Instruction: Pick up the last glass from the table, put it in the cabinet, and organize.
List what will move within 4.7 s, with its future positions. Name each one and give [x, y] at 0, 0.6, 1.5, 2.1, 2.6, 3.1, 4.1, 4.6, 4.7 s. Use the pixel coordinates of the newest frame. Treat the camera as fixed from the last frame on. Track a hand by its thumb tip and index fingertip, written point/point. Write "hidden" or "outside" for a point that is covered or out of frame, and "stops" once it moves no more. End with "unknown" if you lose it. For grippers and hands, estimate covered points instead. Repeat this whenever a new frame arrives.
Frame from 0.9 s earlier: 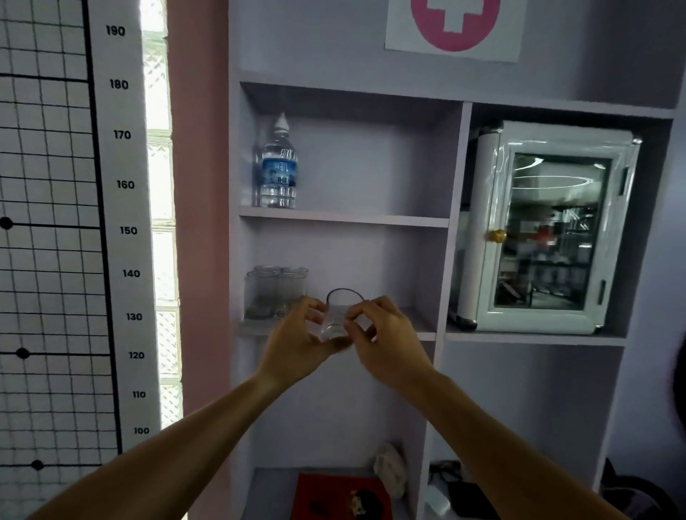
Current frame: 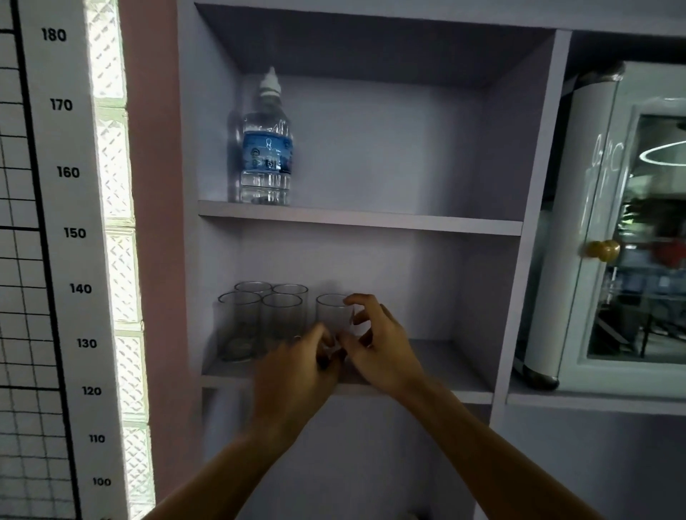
clear drinking glass: [282, 322] [282, 322] [283, 329] [321, 337] [363, 323] [363, 317] stops
clear drinking glass: [239, 325] [239, 325] [239, 325] [239, 325] [239, 325] [239, 325] [249, 319] [378, 324] [396, 330]
left hand: [343, 345]/[328, 350] [341, 348]/[329, 335] [283, 330]/[265, 316] [352, 350]/[316, 332] [377, 328]/[345, 313] [354, 326]/[345, 312] [272, 331]/[247, 293] [394, 333]/[366, 311] [405, 337]/[380, 317]
right hand: [338, 332]/[344, 299] [342, 319]/[337, 288] [301, 326]/[299, 295] [333, 307]/[346, 313] [391, 301]/[372, 306] [389, 302]/[375, 315] [275, 307]/[271, 309] [400, 310]/[394, 314] [414, 315]/[408, 320]

